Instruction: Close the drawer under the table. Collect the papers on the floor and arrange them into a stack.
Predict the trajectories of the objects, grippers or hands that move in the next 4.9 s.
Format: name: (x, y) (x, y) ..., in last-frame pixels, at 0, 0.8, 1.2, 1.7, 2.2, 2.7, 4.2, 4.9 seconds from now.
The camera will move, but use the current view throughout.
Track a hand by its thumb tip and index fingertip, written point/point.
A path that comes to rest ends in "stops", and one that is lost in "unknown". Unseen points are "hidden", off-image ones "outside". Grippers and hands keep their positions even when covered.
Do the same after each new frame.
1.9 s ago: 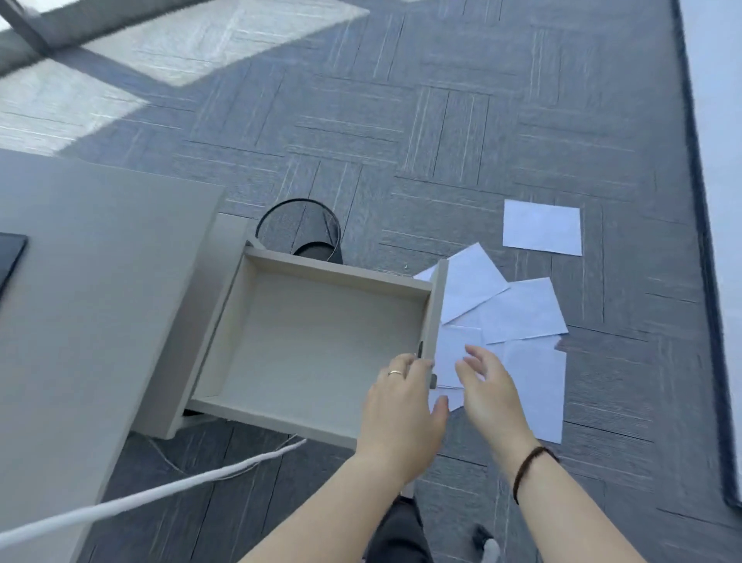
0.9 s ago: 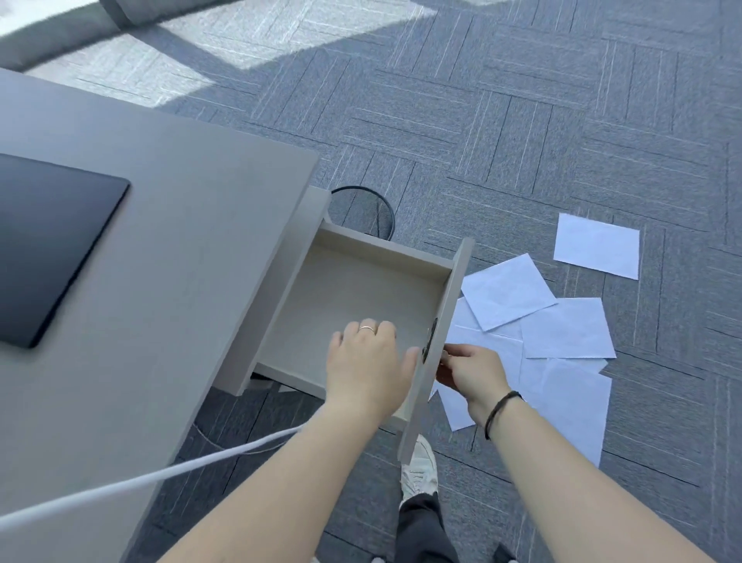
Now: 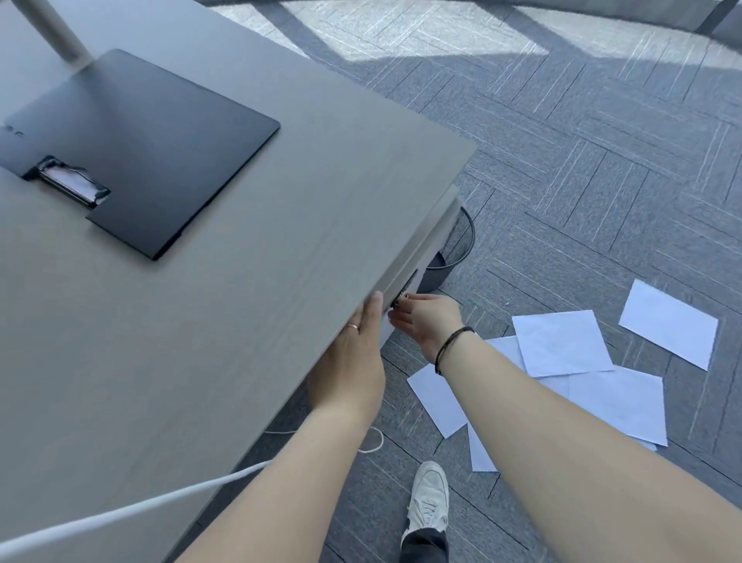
small drawer key: (398, 301) (395, 293) (396, 291) (396, 292) (396, 294) (413, 295) hidden hidden
stack of white papers: (545, 377) (545, 377) (545, 377) (545, 377) (545, 377) (545, 377) (485, 409) (493, 411)
left hand: (360, 341)/(369, 283) (348, 341)/(372, 286) (352, 342)/(374, 295) (355, 341)/(377, 296) (352, 335)/(375, 287) (506, 343)/(504, 339) (496, 390)/(487, 386) (518, 388)/(513, 382)
right hand: (397, 307)/(395, 300) (396, 298)/(398, 301) (396, 297)/(395, 311) (401, 308)/(402, 308) (412, 316)/(409, 316) (496, 379)/(494, 365) (540, 427)/(572, 440) (542, 438)/(551, 441)

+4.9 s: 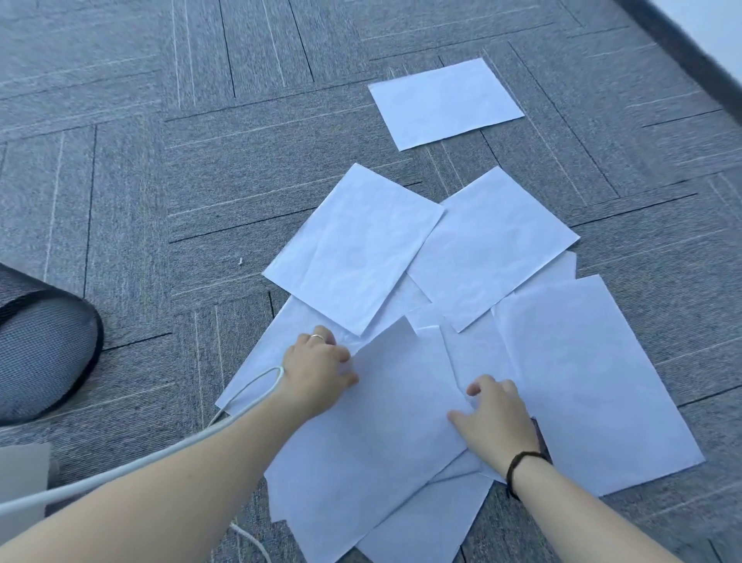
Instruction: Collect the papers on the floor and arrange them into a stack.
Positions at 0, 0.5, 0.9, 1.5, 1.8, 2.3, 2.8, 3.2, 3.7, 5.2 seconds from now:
stack of white papers: (371, 430) (386, 429) (359, 318) (350, 308) (356, 304) (456, 275) (455, 253) (419, 384) (425, 387) (345, 303)
white paper sheet: (597, 383) (597, 383) (597, 383) (597, 383) (597, 383) (597, 383) (597, 383) (597, 383) (568, 372) (508, 310)
left hand: (356, 372)/(344, 368) (364, 381)/(340, 377) (317, 299)/(314, 304) (331, 287)/(296, 271) (328, 290)/(326, 287) (367, 263)/(339, 245) (403, 282)/(376, 255) (390, 330)/(354, 284) (387, 307)/(357, 317) (325, 269)/(322, 273)
right hand: (454, 413)/(468, 400) (451, 383)/(449, 368) (457, 299)/(474, 292) (408, 307)/(414, 316) (399, 324)/(401, 316) (507, 284)/(511, 291) (499, 267)/(504, 262) (480, 361)/(486, 349) (555, 320)/(622, 317) (515, 296)/(511, 301)

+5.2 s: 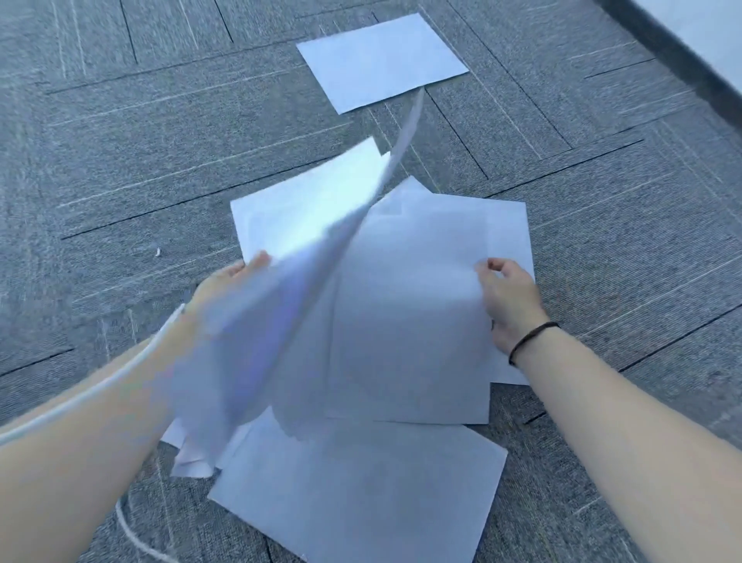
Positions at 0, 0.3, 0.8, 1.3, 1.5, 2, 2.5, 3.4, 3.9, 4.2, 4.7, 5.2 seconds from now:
stack of white papers: (296, 290) (327, 324) (338, 332) (327, 362) (310, 344) (311, 338) (328, 346) (405, 315) (348, 336) (306, 294) (274, 249) (289, 310)
white paper sheet: (365, 493) (365, 493) (365, 493) (365, 493) (365, 493) (365, 493) (365, 493) (365, 493) (365, 493) (365, 493) (334, 487) (448, 287)
left hand: (260, 248)/(259, 255) (276, 266)/(285, 273) (279, 312)/(277, 310) (303, 323)/(305, 311) (269, 300)/(276, 292) (267, 305)/(278, 300) (265, 312)/(270, 296) (231, 275)/(254, 289) (292, 302)/(289, 318) (258, 293)/(253, 297) (227, 269)/(244, 271) (247, 317)/(242, 312)
right hand: (480, 257)/(476, 264) (451, 304)/(450, 296) (422, 269)/(410, 277) (398, 285)/(407, 303) (445, 280)/(485, 260) (428, 285)/(448, 293) (445, 290)/(445, 310) (456, 299)/(450, 290) (403, 305)/(398, 296) (393, 356)/(423, 336) (381, 429)/(405, 420) (489, 275)/(501, 279)

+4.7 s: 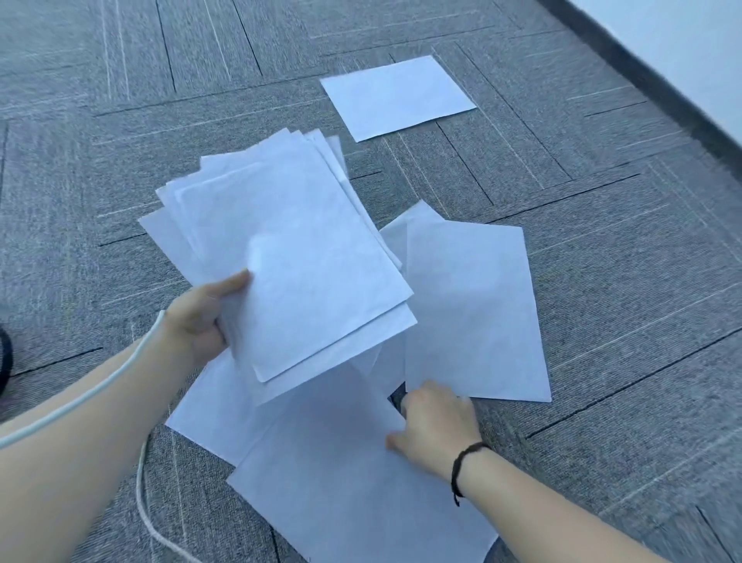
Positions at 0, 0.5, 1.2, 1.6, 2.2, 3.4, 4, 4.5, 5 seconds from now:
stack of white papers: (296, 261) (305, 319) (316, 275) (352, 292) (394, 312) (253, 59) (275, 54) (319, 95) (306, 135)
white paper sheet: (354, 470) (456, 301) (455, 301) hidden hidden hidden hidden hidden hidden
left hand: (252, 278)/(267, 280) (267, 323)/(262, 319) (282, 269)/(278, 264) unknown
right hand: (389, 435)/(412, 427) (493, 293)/(505, 298) (478, 305)/(491, 311) unknown

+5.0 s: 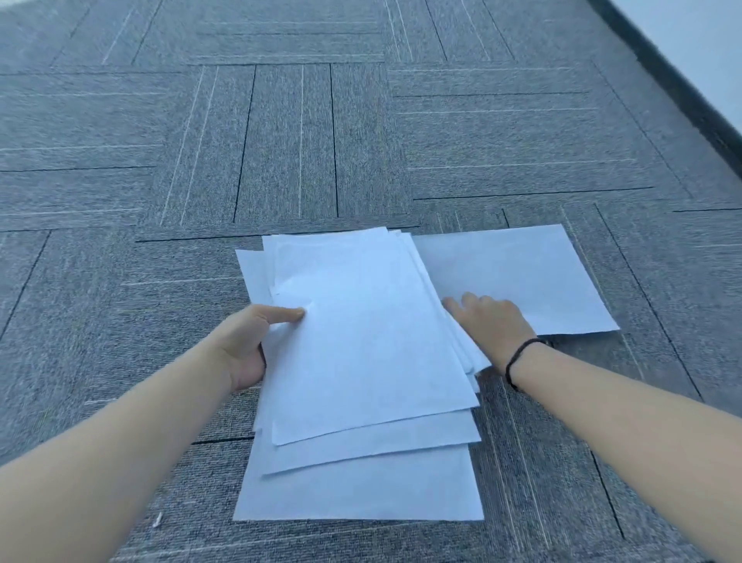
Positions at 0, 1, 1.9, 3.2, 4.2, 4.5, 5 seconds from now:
stack of white papers: (365, 354) (359, 363) (355, 312) (328, 279) (343, 365) (327, 361) (330, 367)
white paper sheet: (510, 279) (438, 299) hidden hidden hidden hidden hidden
left hand: (306, 322)/(315, 319) (308, 346)/(314, 339) (306, 310)/(311, 297) (283, 274)/(274, 250) (219, 332)/(253, 349) (221, 346)/(245, 350) (271, 361)/(277, 371)
right hand: (472, 333)/(465, 325) (460, 331)/(471, 302) (412, 303)/(402, 286) (365, 278)/(378, 256) (413, 336)/(401, 329) (400, 376)/(419, 409) (378, 302)/(425, 279)

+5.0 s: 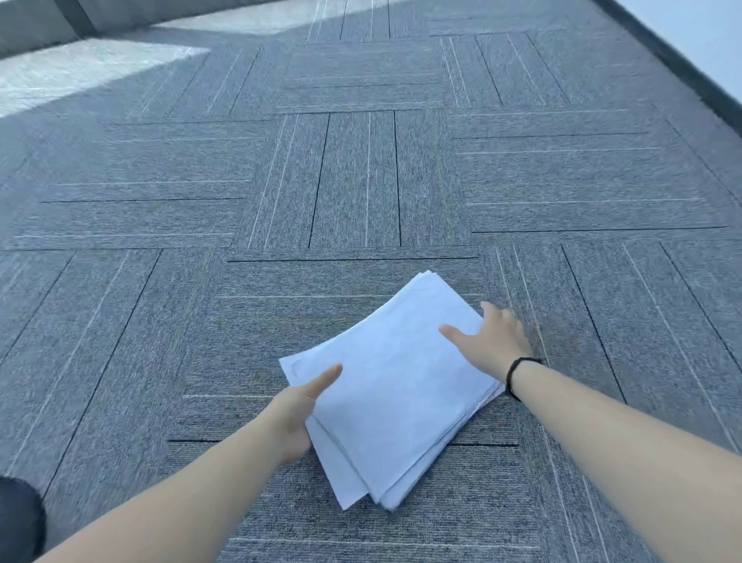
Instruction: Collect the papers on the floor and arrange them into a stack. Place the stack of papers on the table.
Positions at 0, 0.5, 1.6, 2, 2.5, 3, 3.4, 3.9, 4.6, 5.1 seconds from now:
stack of white papers: (394, 383) (417, 314) (349, 264) hidden hidden hidden hidden hidden hidden hidden
left hand: (345, 372)/(347, 383) (355, 310)/(358, 287) (212, 257)/(237, 238) unknown
right hand: (441, 326)/(485, 307) (483, 299)/(482, 272) (459, 245)/(438, 233) unknown

